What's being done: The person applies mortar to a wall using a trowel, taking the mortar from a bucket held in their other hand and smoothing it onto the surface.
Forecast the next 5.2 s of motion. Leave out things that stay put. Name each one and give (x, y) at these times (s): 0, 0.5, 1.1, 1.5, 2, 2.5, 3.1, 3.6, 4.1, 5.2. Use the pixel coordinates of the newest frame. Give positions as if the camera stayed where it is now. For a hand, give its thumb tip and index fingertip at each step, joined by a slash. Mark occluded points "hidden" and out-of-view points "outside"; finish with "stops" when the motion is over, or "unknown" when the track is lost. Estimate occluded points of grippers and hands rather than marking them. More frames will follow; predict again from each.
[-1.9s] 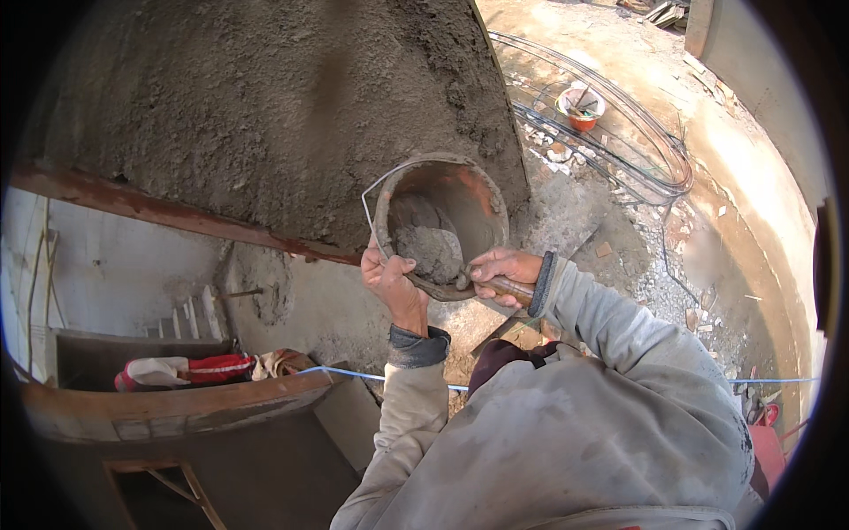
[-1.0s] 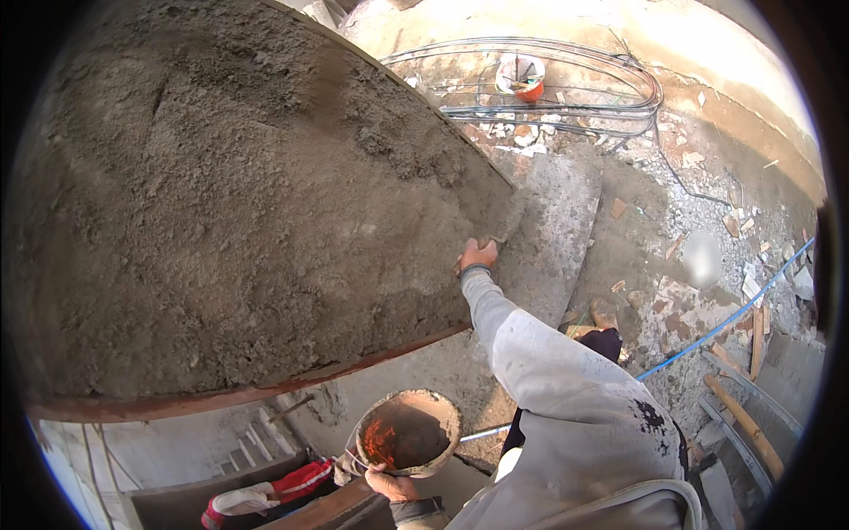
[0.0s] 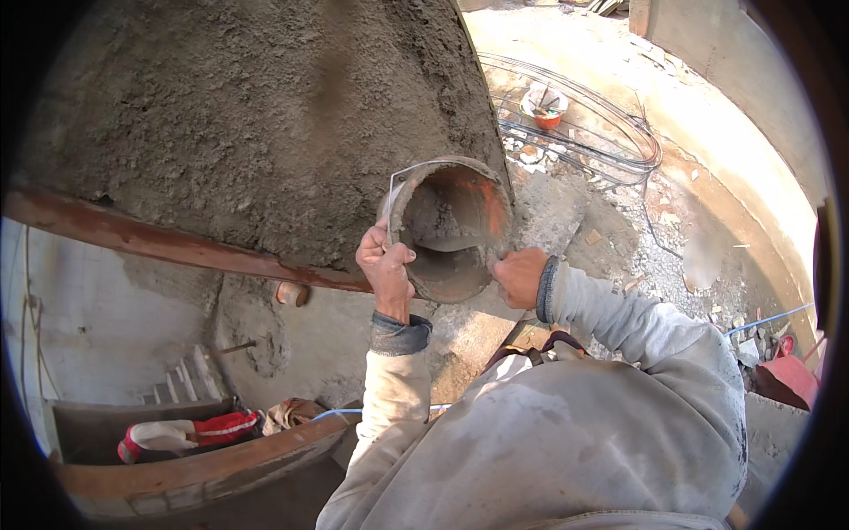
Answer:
mortar-caked bucket with wire handle: (447, 229) (454, 236) (432, 268) (431, 321) (456, 323) (459, 319) (444, 352) (441, 358) (447, 357) (431, 355)
wooden-handled steel trowel: (471, 248) (502, 250) (506, 262) (566, 231) (508, 177) (479, 110) (559, 222) (495, 191) (469, 115) (460, 227)
left hand: (404, 248)/(387, 250) (432, 266)/(414, 265) (384, 289)/(379, 294) (395, 335)/(387, 337) (426, 340)/(419, 335) (423, 340)/(417, 334) (411, 372)/(400, 371) (408, 379)/(400, 376) (409, 378)/(400, 378) (394, 369)/(384, 372)
right hand: (511, 283)/(504, 262) (510, 271)/(509, 273) (531, 283)/(514, 278) (541, 237)/(546, 232) (492, 183)/(492, 182) (471, 115)/(466, 115) (537, 218)/(542, 216) (486, 187)/(483, 186) (457, 121)/(453, 119) (453, 259)/(458, 245)

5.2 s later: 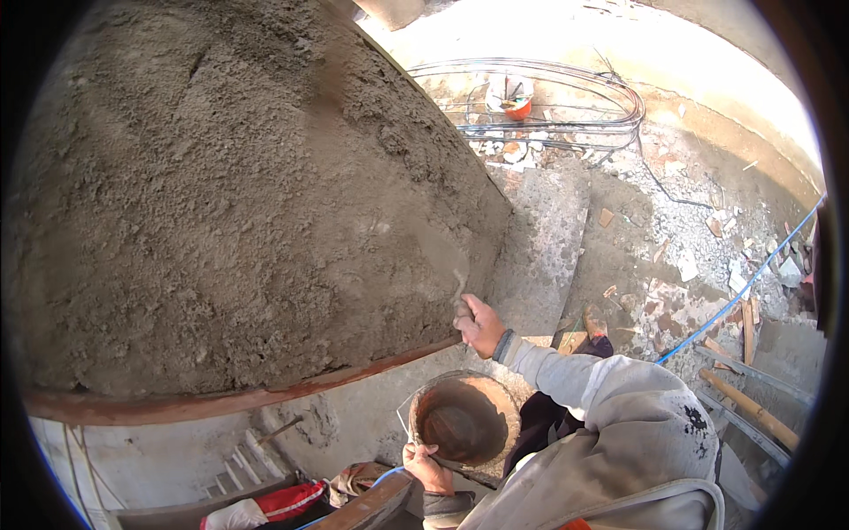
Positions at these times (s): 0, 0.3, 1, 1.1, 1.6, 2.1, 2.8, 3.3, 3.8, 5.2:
mortar-caked bucket with wire handle: (464, 423) (455, 397) (429, 357) (421, 358) (424, 351) (437, 392) (438, 425) (451, 443) (556, 333) (699, 307)
wooden-handled steel trowel: (455, 281) (493, 335) (484, 302) (489, 298) (491, 392) (508, 384) (583, 296) (512, 217) (655, 228) (503, 311)
left hand: (430, 447)/(420, 453) (423, 428)/(414, 433) (404, 393)/(387, 398) (406, 393)/(386, 399) (393, 385)/(372, 391) (399, 426)/(377, 427) (400, 438)/(397, 446) (425, 462)/(421, 462) (555, 372)/(554, 381) (717, 312)/(718, 310)
right hand: (458, 320)/(459, 300) (533, 363)/(521, 343) (514, 363)/(504, 324) (513, 352)/(509, 312) (533, 393)/(525, 400) (527, 397)/(532, 400) (591, 330)/(581, 321) (506, 228)/(506, 227) (666, 242)/(665, 235) (524, 300)/(510, 301)

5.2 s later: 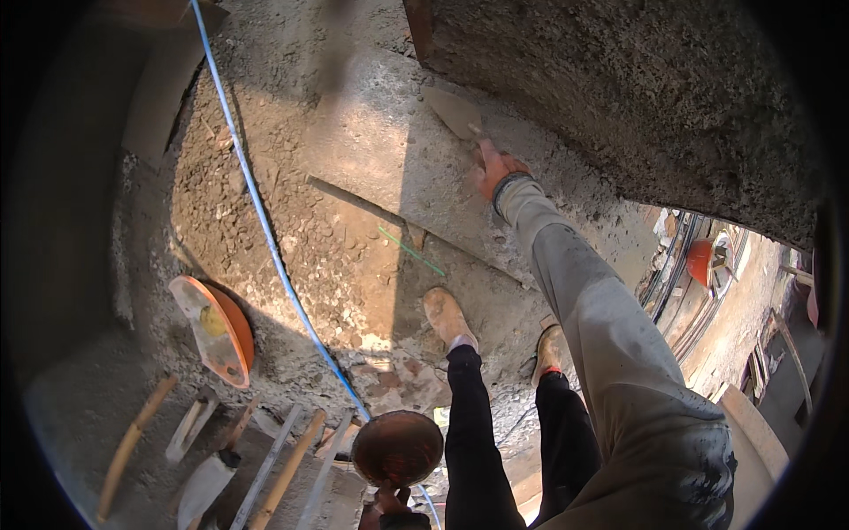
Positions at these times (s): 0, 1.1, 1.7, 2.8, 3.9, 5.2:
mortar-caked bucket with wire handle: (397, 449) (411, 446) (447, 462) (474, 444) (481, 430) (485, 433)
wooden-handled steel trowel: (470, 130) (578, 182) (628, 240) (627, 209) (607, 213) (574, 299)
left hand: (385, 480)/(387, 477) (415, 488)/(409, 485) (451, 499)/(446, 498) (470, 481)/(468, 483) (479, 468)/(473, 468) (480, 469)/(475, 470)
right hand: (484, 175)/(486, 147) (578, 219)/(575, 193) (617, 276)/(623, 256) (624, 248)/(625, 226) (601, 258)/(604, 236) (580, 330)/(586, 309)

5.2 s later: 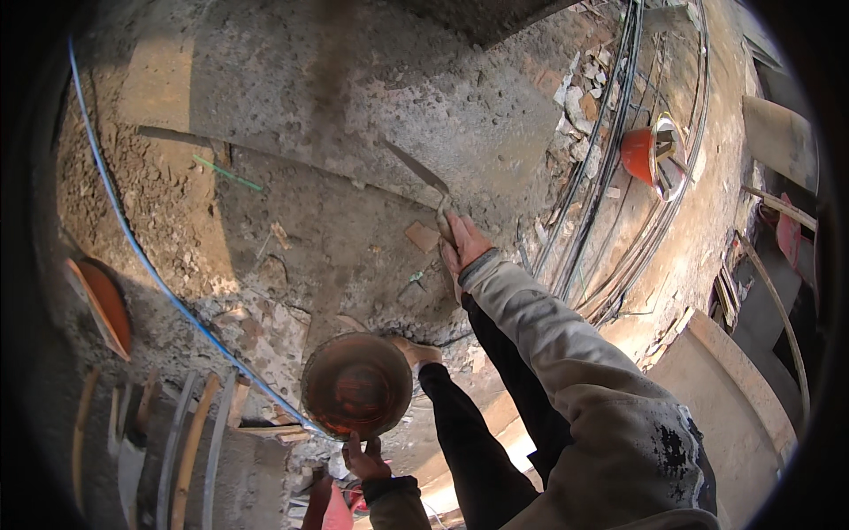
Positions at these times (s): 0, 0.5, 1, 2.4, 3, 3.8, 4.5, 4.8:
wooden-handled steel trowel: (438, 193) (435, 175) (496, 119) (436, 115) (294, 232) (433, 34) (319, 240) (527, 243)
left hand: (353, 433)/(352, 434) (356, 430)/(353, 429) (358, 426)/(358, 424) (372, 423)/(370, 426) (376, 422)/(374, 423) (380, 418)/(378, 421) (374, 425)/(372, 427) (357, 437)/(355, 439)
right hand: (456, 237)/(458, 206) (474, 212)/(469, 181) (497, 174)/(496, 145) (420, 179)/(428, 143) (347, 245)/(328, 216) (441, 82)/(439, 49) (379, 266)/(364, 239) (535, 275)/(542, 262)

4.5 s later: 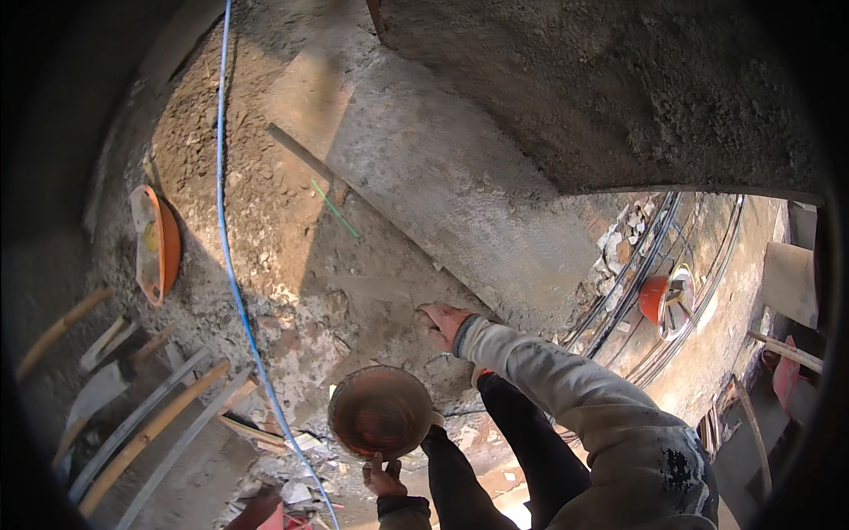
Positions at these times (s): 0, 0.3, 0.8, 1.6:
mortar-caked bucket with wire handle: (379, 413) (368, 418) (377, 411) (397, 423)
wooden-handled steel trowel: (395, 297) (543, 350) (527, 245) (473, 355)
right hand: (435, 332)/(429, 308) (542, 376)/(550, 368) (554, 258)/(564, 251) (475, 381)/(483, 356)

